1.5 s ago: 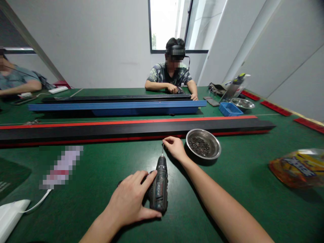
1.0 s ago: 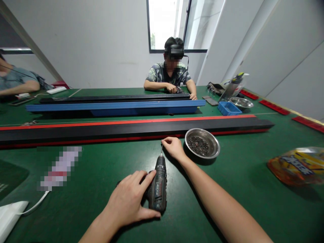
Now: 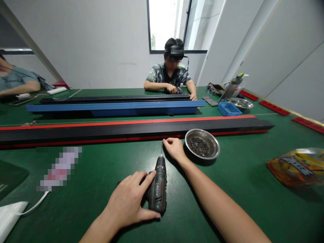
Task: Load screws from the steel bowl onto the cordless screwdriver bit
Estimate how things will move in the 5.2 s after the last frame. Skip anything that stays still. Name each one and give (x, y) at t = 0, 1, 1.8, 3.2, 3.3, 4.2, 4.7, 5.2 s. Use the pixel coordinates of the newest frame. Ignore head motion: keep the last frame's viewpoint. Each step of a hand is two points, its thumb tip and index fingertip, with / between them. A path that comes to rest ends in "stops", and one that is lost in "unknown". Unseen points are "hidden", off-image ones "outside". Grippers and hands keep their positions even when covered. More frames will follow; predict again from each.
black cordless screwdriver: (158, 187) (158, 176) (158, 173) (157, 181) (157, 181) (159, 186) stops
left hand: (156, 216)/(155, 173) (158, 201)/(154, 166) (158, 198)/(154, 163) (156, 209)/(154, 169) (156, 208)/(153, 169) (157, 216)/(156, 173) stops
right hand: (164, 140)/(162, 145) (163, 140)/(160, 143) (160, 143)/(158, 146) (198, 145)/(199, 146) (199, 144)/(198, 145) (163, 142)/(162, 143) stops

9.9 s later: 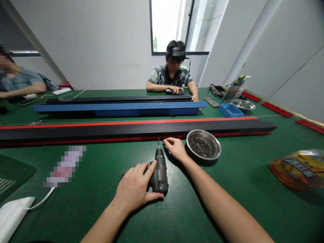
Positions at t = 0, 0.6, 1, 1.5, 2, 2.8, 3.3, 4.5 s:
black cordless screwdriver: (160, 173) (160, 173) (160, 177) (160, 177) (160, 180) stops
left hand: (161, 195)/(156, 162) (160, 195)/(155, 162) (158, 203)/(155, 166) (158, 203)/(155, 166) (159, 208)/(156, 168) stops
right hand: (164, 141)/(162, 143) (162, 142)/(165, 150) (193, 134)/(194, 141) (197, 149)/(196, 150) (182, 134)/(182, 136) (165, 140)/(164, 142) stops

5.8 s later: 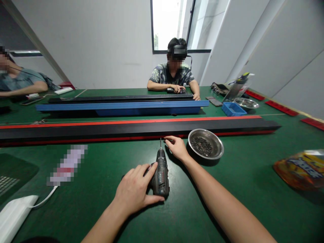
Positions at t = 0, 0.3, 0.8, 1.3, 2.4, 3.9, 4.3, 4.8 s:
black cordless screwdriver: (161, 175) (160, 172) (160, 173) (159, 178) (160, 183) stops
left hand: (161, 198)/(157, 164) (161, 194)/(156, 162) (159, 195)/(155, 163) (158, 203)/(155, 167) (159, 210)/(159, 171) stops
right hand: (166, 141)/(163, 139) (165, 142)/(162, 141) (182, 138)/(188, 145) (200, 156)/(201, 153) (166, 138)/(164, 138) (166, 137)/(168, 147) stops

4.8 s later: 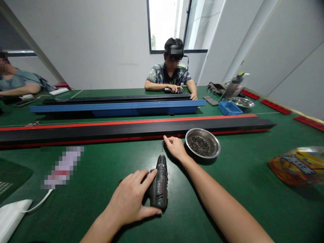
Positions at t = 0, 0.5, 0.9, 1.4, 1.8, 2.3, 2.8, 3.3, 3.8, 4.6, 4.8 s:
black cordless screwdriver: (159, 184) (159, 184) (159, 174) (159, 172) (159, 172) (158, 180) (158, 180) (159, 182) (160, 186) stops
left hand: (158, 211)/(157, 172) (159, 211)/(158, 171) (159, 197)/(155, 164) (161, 195)/(155, 162) (158, 194)/(154, 162) (157, 206)/(154, 168) (157, 206)/(155, 168) (158, 210)/(156, 170) (159, 216)/(159, 173) stops
right hand: (164, 137)/(164, 146) (163, 138)/(161, 143) (164, 139)/(162, 140) (161, 144)/(166, 153) (190, 132)/(193, 140) (195, 145)/(195, 146) (194, 144)/(193, 145) (192, 136)/(192, 137) (166, 138)/(164, 139) (165, 143)/(161, 143) (167, 144)/(161, 142)

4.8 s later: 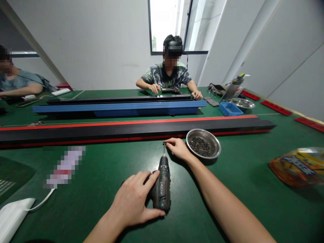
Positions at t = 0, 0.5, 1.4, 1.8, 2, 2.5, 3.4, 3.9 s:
black cordless screwdriver: (161, 186) (161, 186) (159, 172) (158, 173) (159, 175) (159, 179) stops
left hand: (161, 214)/(159, 173) (161, 213)/(160, 173) (160, 194)/(155, 162) (158, 194)/(154, 163) (157, 197)/(154, 165) (157, 204)/(155, 168) (158, 207)/(156, 170) (158, 207)/(156, 170)
right hand: (167, 145)/(162, 143) (166, 144)/(162, 142) (181, 135)/(187, 144) (196, 139)/(195, 141) (195, 146)/(195, 146) (197, 143)/(196, 144) (199, 138)/(199, 139) (193, 133)/(192, 133)

